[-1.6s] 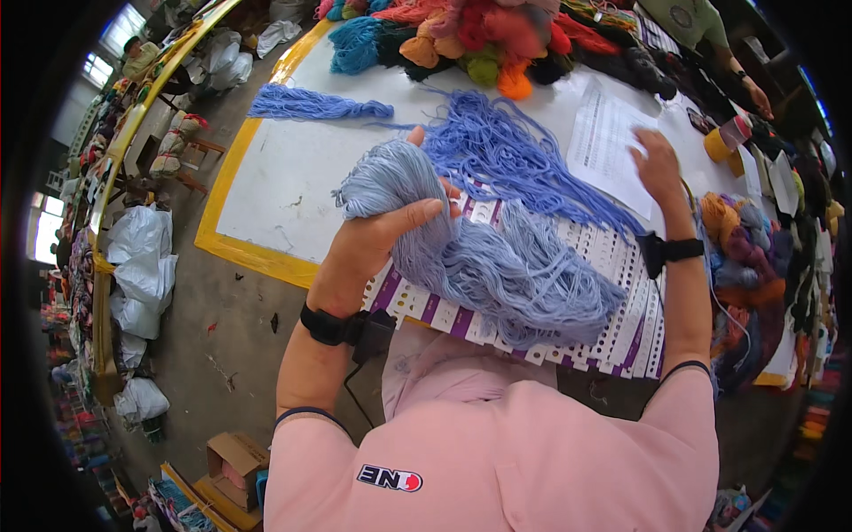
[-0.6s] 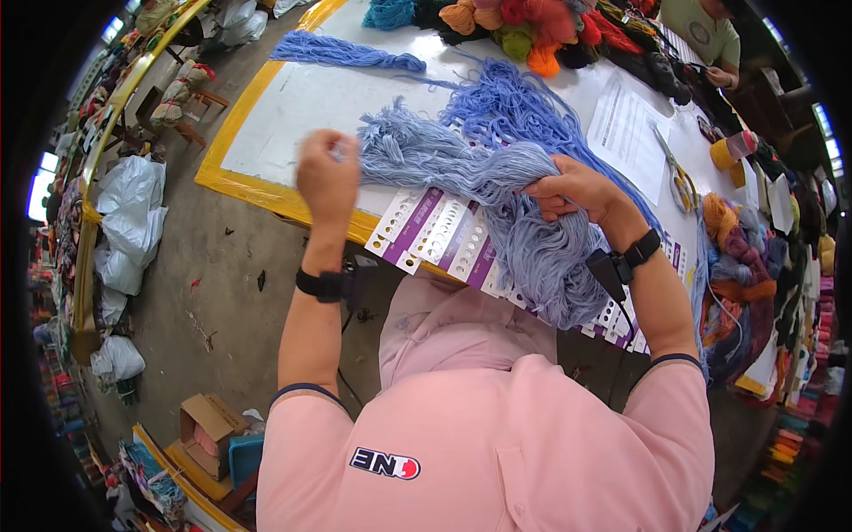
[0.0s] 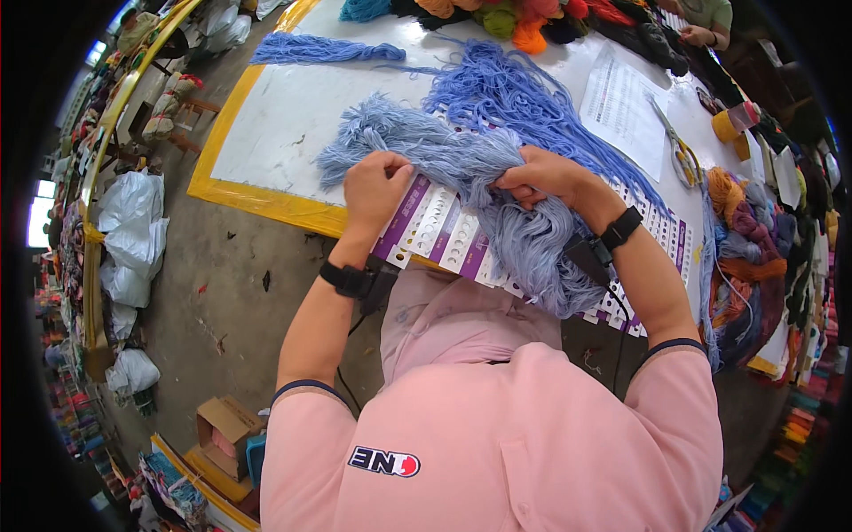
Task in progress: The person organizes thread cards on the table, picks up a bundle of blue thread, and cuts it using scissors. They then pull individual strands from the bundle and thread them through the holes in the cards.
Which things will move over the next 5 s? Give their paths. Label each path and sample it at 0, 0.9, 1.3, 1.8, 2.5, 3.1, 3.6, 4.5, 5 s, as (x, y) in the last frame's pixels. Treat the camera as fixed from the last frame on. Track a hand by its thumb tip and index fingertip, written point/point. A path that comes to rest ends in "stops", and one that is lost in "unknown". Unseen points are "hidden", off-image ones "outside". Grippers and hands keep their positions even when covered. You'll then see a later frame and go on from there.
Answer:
light blue thread bundle: (490, 180) (500, 163) (490, 150) (487, 152) (595, 192) (527, 77) (233, 15) (324, 111) (321, 113)
left hand: (408, 168)/(405, 165) (485, 244)/(482, 232) (497, 256)/(499, 250) (282, 354)/(276, 348) (650, 203)/(640, 140) unknown
right hand: (504, 183)/(505, 187) (494, 78)/(488, 86) (489, 108)/(491, 121) (479, 114)/(492, 128) outside (700, 21)/(665, 16) (473, 217)/(463, 183) (461, 164)/(466, 148) (439, 198)/(438, 200)

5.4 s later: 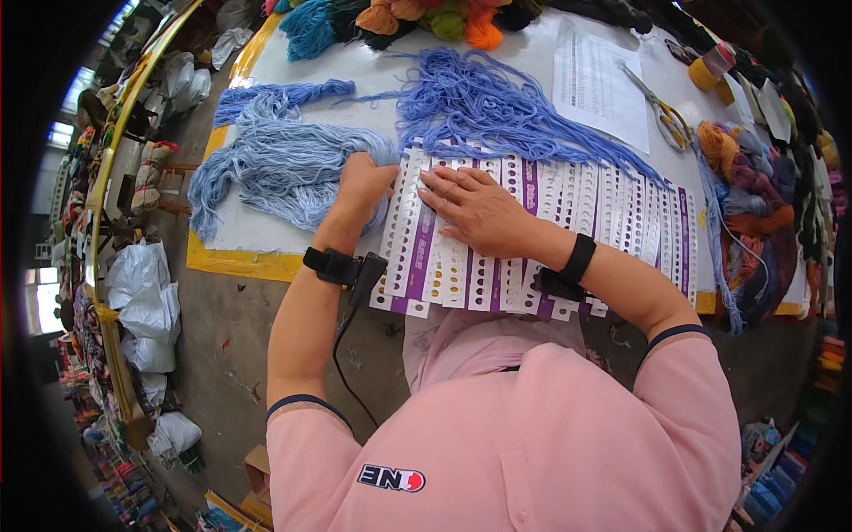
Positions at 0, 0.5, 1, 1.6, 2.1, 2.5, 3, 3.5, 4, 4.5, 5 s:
light blue thread bundle: (293, 166) (289, 164) (295, 161) (297, 165) (296, 171) (295, 170) (295, 170) (293, 171) (281, 181) (229, 194) (272, 183)
light blue thread strand: hidden hidden hidden hidden hidden hidden hidden hidden (392, 190) (501, 95) (390, 152)
left hand: (395, 171)/(391, 178) (373, 155)/(373, 158) (356, 161)/(375, 153) (380, 165)/(384, 149) (390, 171)/(388, 148) (389, 170)/(384, 149) (390, 174)/(384, 151) (389, 174)/(383, 147) (289, 176)/(305, 145) (115, 226)/(118, 218) (359, 157)/(367, 159)
right hand: (443, 228)/(425, 193) (445, 227)/(429, 196) (367, 170)/(370, 174) (400, 155)/(398, 163) (400, 166)/(401, 174) (407, 162)/(405, 171) (405, 170)/(409, 173) (404, 175)/(407, 178) (416, 178)/(419, 186) (717, 85)/(724, 99) (409, 159)/(411, 162)

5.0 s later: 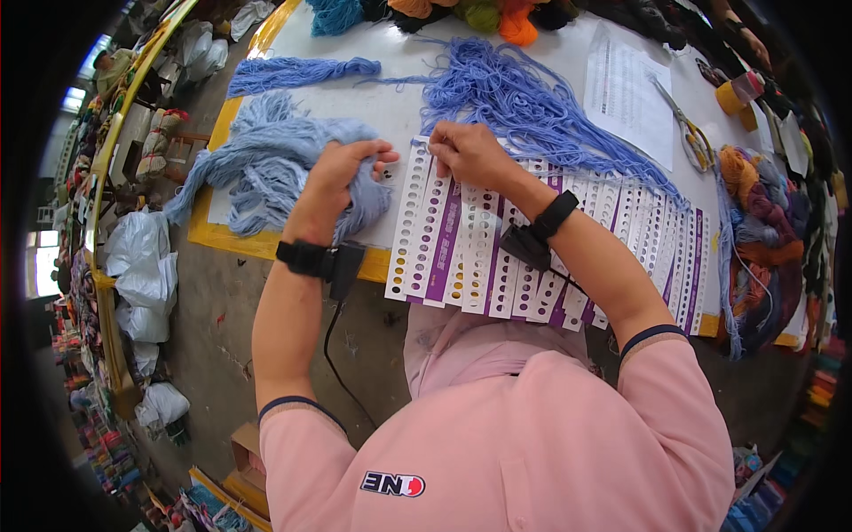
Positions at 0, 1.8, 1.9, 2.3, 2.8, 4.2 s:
light blue thread bundle: (286, 162) (130, 144) (68, 168) (95, 210) (179, 141) (342, 161)
light blue thread strand: (413, 141) (338, 136) (306, 151) (315, 146) (368, 143) hidden
white and purple thread card: (415, 223) (417, 224) (408, 232) (409, 223) (415, 222) (429, 255)
right hand: (432, 151)/(433, 154) (435, 159)/(444, 172) (431, 163)/(438, 175) (432, 161)/(439, 168) (438, 164)/(440, 166) (451, 172)/(449, 178)

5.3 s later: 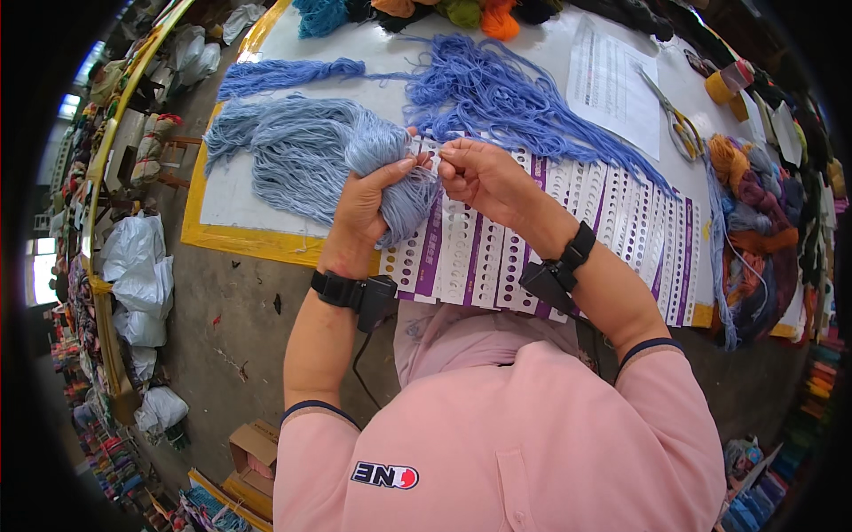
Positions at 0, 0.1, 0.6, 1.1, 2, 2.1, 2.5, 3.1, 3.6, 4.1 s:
light blue thread bundle: (322, 157) (319, 157) (322, 154) (309, 153) (310, 148) (314, 146) (316, 145) (315, 144) (268, 144) (299, 135)
light blue thread strand: hidden hidden hidden (432, 133) (429, 138) (428, 133) (425, 131) (425, 143) (355, 143) (385, 139)
left hand: (407, 160)/(408, 133) (402, 166)/(405, 136) (416, 169)/(408, 130) (255, 140)/(276, 103) (413, 136)/(416, 140) (419, 143)/(417, 142) (425, 152)/(426, 152) (398, 138)/(405, 140) (221, 110)/(222, 112) (271, 79)/(271, 80)
right hand: (450, 143)/(449, 154) (443, 150)/(442, 161) (426, 151)/(425, 155) (483, 155)/(478, 174) (443, 147)/(444, 149) (441, 145)/(441, 146) (435, 147)/(436, 143) (433, 155)/(441, 158) (442, 147)/(447, 158) (445, 149)/(438, 143)

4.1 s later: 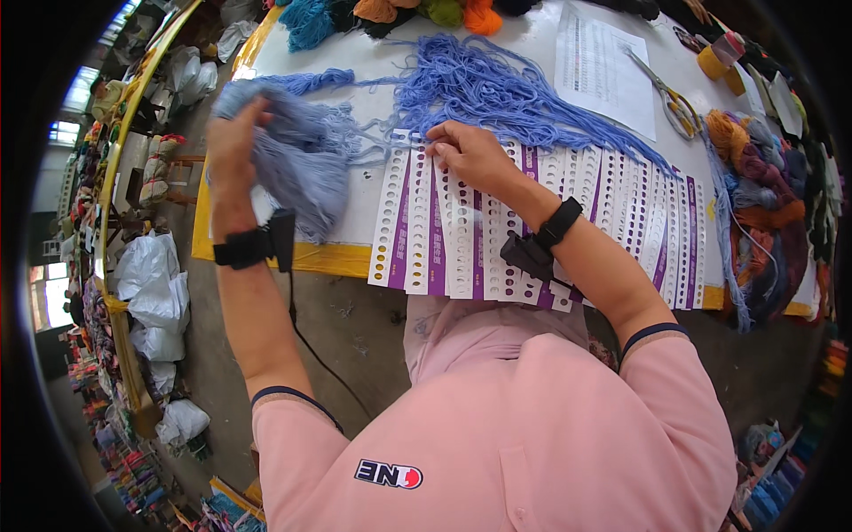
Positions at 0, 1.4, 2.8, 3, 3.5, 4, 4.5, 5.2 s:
light blue thread bundle: (296, 146) (334, 163) (273, 176) (267, 179) (330, 155) (331, 157) (332, 153) (328, 150)
light blue thread strand: hidden (435, 150) (484, 94) (548, 116) (439, 146) (441, 132) (436, 138) (436, 139)
left hand: (264, 96)/(264, 96) (421, 160)/(424, 137) (177, 181)/(184, 166) (159, 176)/(164, 168) (432, 149)/(434, 151) (430, 149)/(426, 153) (435, 147)/(432, 145) (424, 152)/(422, 151)
right hand: (439, 148)/(431, 142) (446, 144)/(440, 156) (615, 77)/(605, 80) (752, 119)/(748, 113) (454, 149)/(446, 141) (455, 144)/(450, 134) (447, 148)/(450, 149) (444, 145)/(453, 146)

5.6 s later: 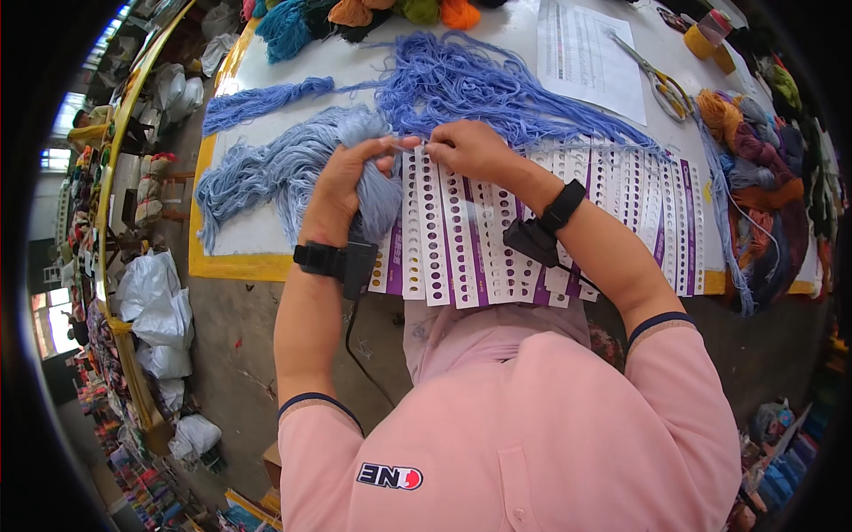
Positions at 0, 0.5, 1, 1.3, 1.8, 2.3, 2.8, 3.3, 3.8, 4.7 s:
light blue thread bundle: (309, 160) (258, 175) (316, 162) (321, 158) (321, 169) (322, 167) (249, 190) (318, 159) (322, 156) (336, 153)
light blue thread strand: (419, 144) (338, 153) hidden hidden hidden hidden hidden hidden hidden hidden
light blue thread strand: hidden hidden hidden hidden (418, 160) (417, 163) (502, 87) (437, 142) (440, 142) (445, 144)
left hand: (393, 141)/(405, 140) (183, 142)/(185, 140) (379, 142)/(397, 132) (385, 148)/(405, 136) (399, 162)/(403, 140) (408, 165)/(404, 141) (140, 223)/(140, 204) (401, 138)/(415, 139) (433, 157)/(439, 152) (437, 155)/(438, 151)
right hand: (429, 151)/(438, 151) (412, 154)/(421, 169) (430, 142)/(423, 134) (403, 155)/(405, 161) (427, 145)/(426, 154) (423, 159)/(423, 167) (686, 79)/(698, 92) (455, 142)/(459, 145) (452, 148)/(452, 147) (453, 149)/(458, 150)

